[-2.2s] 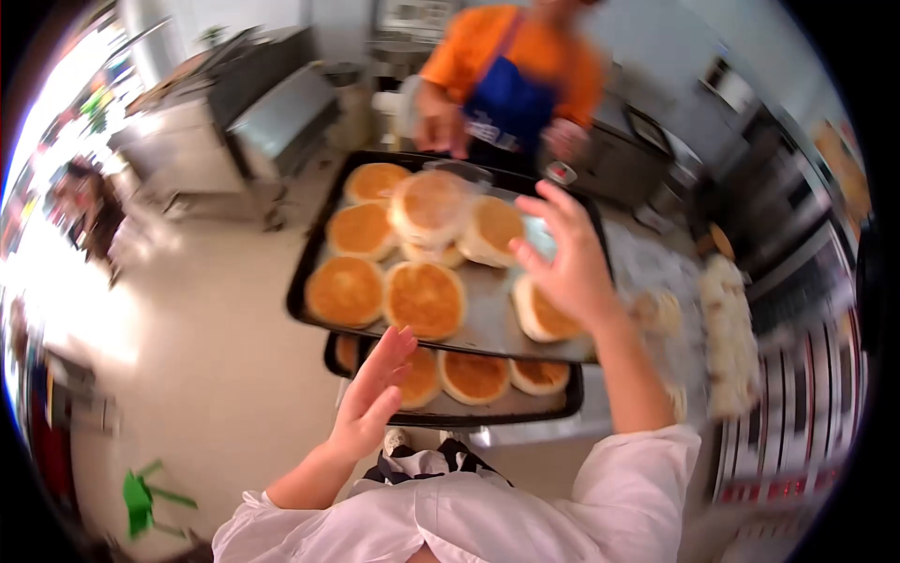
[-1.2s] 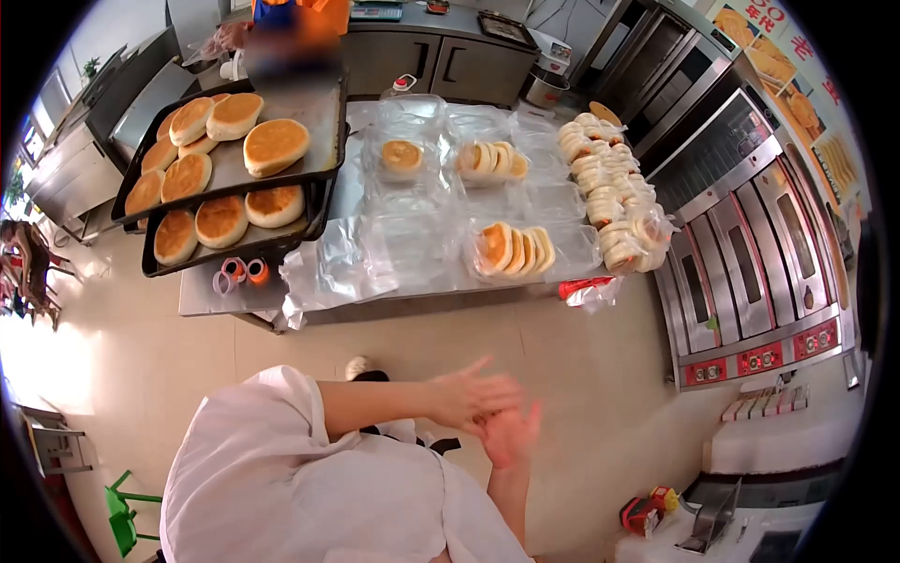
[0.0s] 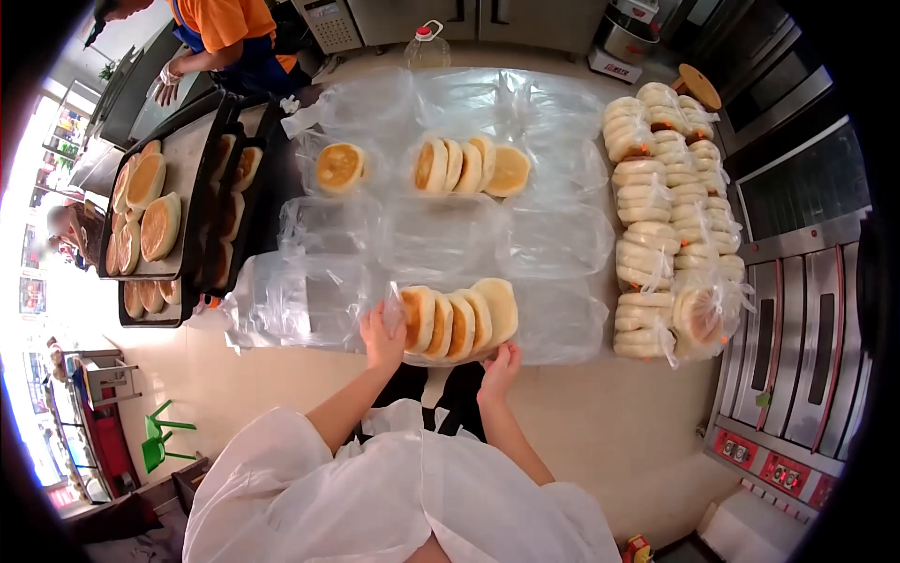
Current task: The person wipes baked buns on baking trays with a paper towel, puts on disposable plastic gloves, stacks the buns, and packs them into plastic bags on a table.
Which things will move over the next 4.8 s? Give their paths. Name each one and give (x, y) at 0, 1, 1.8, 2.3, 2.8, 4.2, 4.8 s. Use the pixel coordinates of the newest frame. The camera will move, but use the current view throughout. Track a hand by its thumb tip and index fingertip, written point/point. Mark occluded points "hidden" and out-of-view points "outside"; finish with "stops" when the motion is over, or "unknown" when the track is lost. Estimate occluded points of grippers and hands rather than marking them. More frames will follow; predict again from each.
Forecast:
clear plastic bag of stacked buns: (454, 321) (453, 323) (452, 321) (424, 324) (421, 327) (433, 330) (431, 332)
left hand: (403, 321)/(385, 301) (470, 287)/(472, 286) (471, 275)/(468, 276) (374, 324)/(374, 305) (383, 317)/(362, 286) (378, 343)/(375, 318) (389, 379)/(394, 375)
right hand: (507, 343)/(504, 339) (499, 338)/(499, 332) (495, 335)/(500, 328) (472, 348)/(475, 336) (475, 339)/(466, 336) (487, 327)/(486, 325) (489, 328)/(482, 314)

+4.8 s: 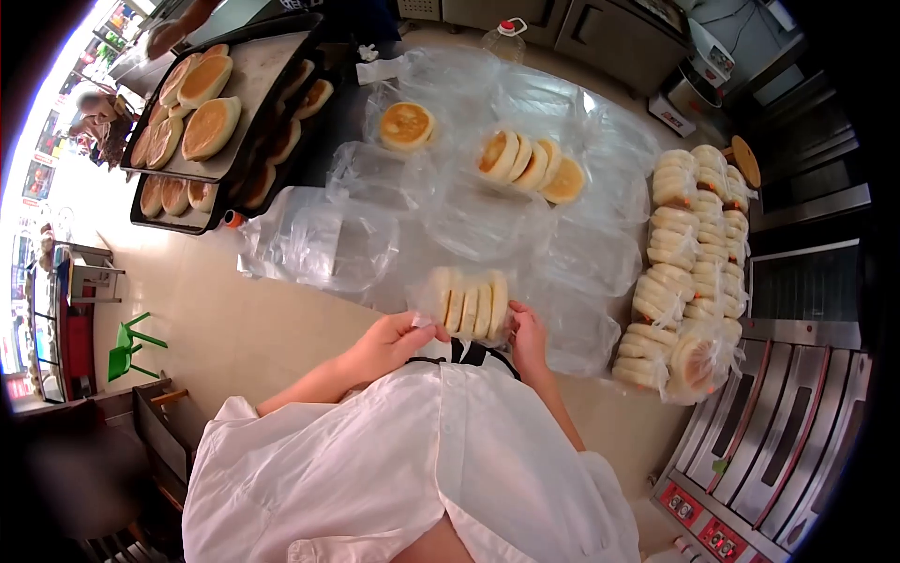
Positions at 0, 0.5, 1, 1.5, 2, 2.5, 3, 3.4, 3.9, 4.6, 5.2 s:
clear plastic bag of stacked buns: (470, 305) (460, 304) (456, 306) hidden hidden hidden hidden hidden (427, 309) (421, 325) (444, 302)
left hand: (436, 339)/(439, 336) (423, 354)/(420, 348) (423, 353)/(416, 346) (429, 341)/(420, 339) unknown
right hand: (516, 318)/(511, 303) (517, 309)/(514, 305) (486, 312)/(498, 283) (509, 285)/(507, 280) (482, 280)/(489, 278) (497, 269)/(496, 262) (466, 290)/(466, 277) (464, 285)/(456, 264) (501, 294)/(497, 275) (471, 302)/(470, 296) (461, 322)/(464, 305)

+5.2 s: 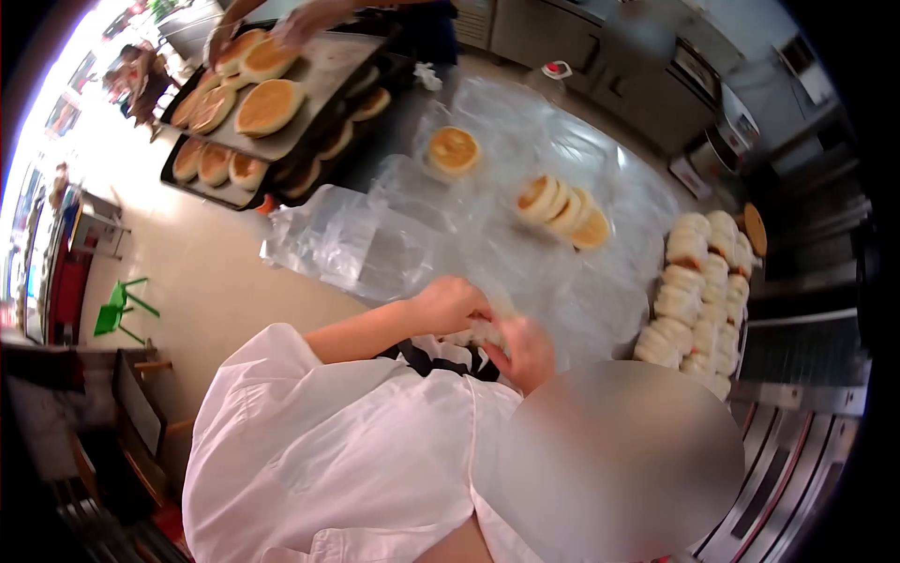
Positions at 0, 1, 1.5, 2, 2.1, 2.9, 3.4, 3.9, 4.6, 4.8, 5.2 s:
clear plastic bag of stacked buns: (478, 324) (458, 307) (462, 307) (467, 312) (463, 310) (467, 316) (464, 319) (461, 325) stops
left hand: (475, 330)/(487, 322) (427, 304)/(428, 298) (453, 319)/(463, 310) (466, 303)/(457, 299) (433, 309)/(420, 309) (474, 307)/(471, 301) (460, 312)/(456, 308) (467, 320)/(469, 313) (462, 318)/(468, 312) (469, 321)/(472, 316) (470, 315)/(472, 298)
right hand: (492, 344)/(499, 329) (477, 321)/(501, 290) (492, 315)/(499, 288) (495, 298)/(501, 300) (515, 309)/(519, 316) (511, 293)/(510, 298) (478, 320)/(480, 310) (454, 335)/(456, 325) (470, 329)/(475, 326) (460, 329)/(465, 325) (464, 324)/(471, 322)

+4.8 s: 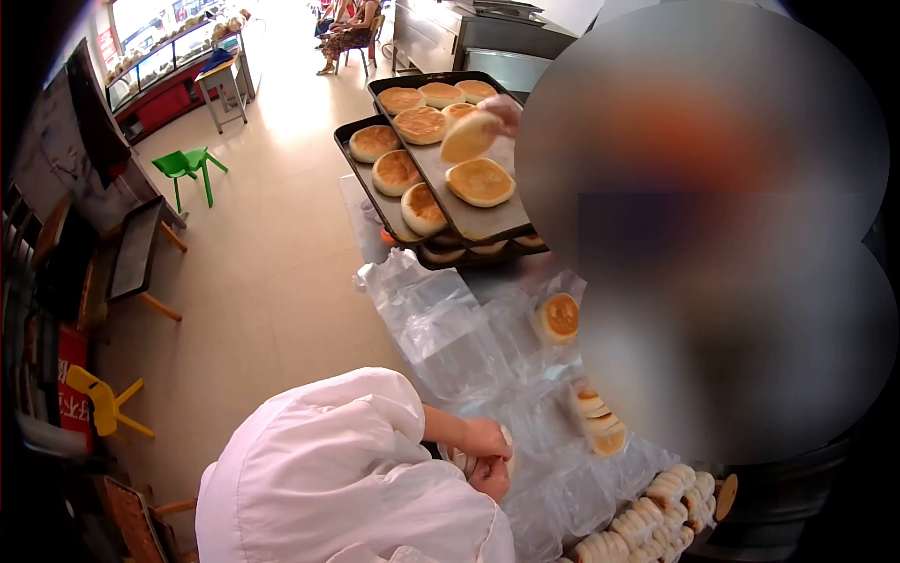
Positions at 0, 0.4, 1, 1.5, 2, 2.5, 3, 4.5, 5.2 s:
clear plastic bag of stacked buns: hidden hidden (651, 238) (651, 238) (651, 238) (651, 238) (651, 238) (651, 238) (616, 430)
left hand: (495, 457)/(498, 455) (497, 453)/(506, 442) (494, 467)/(502, 463) (507, 463)/(503, 462) (504, 462)/(498, 459) (493, 460)/(495, 453) (510, 454)/(513, 451) (481, 427)/(481, 405) (531, 402)/(529, 396)
right hand: (483, 459)/(487, 457) (488, 457)/(493, 458) (495, 459)/(500, 458) (507, 465)/(520, 468) (514, 462)/(533, 457) (517, 463)/(524, 460) (513, 460)/(513, 454) (507, 447)/(498, 446) (565, 463)/(568, 460)

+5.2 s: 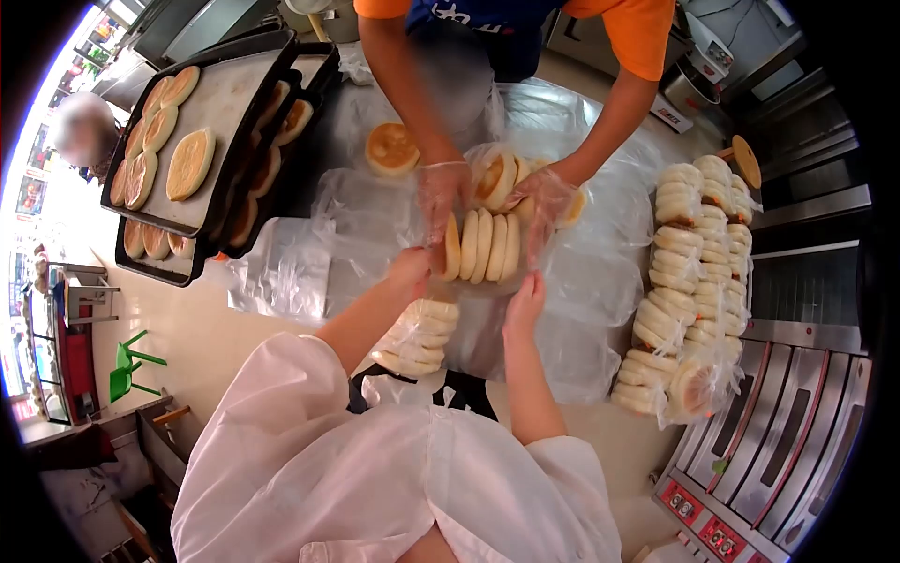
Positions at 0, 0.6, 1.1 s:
left hand: (433, 254)/(431, 247) (443, 234)/(442, 246) (452, 216)/(465, 209)
right hand: (528, 276)/(533, 267) (519, 250)/(519, 250) (532, 238)/(531, 237)

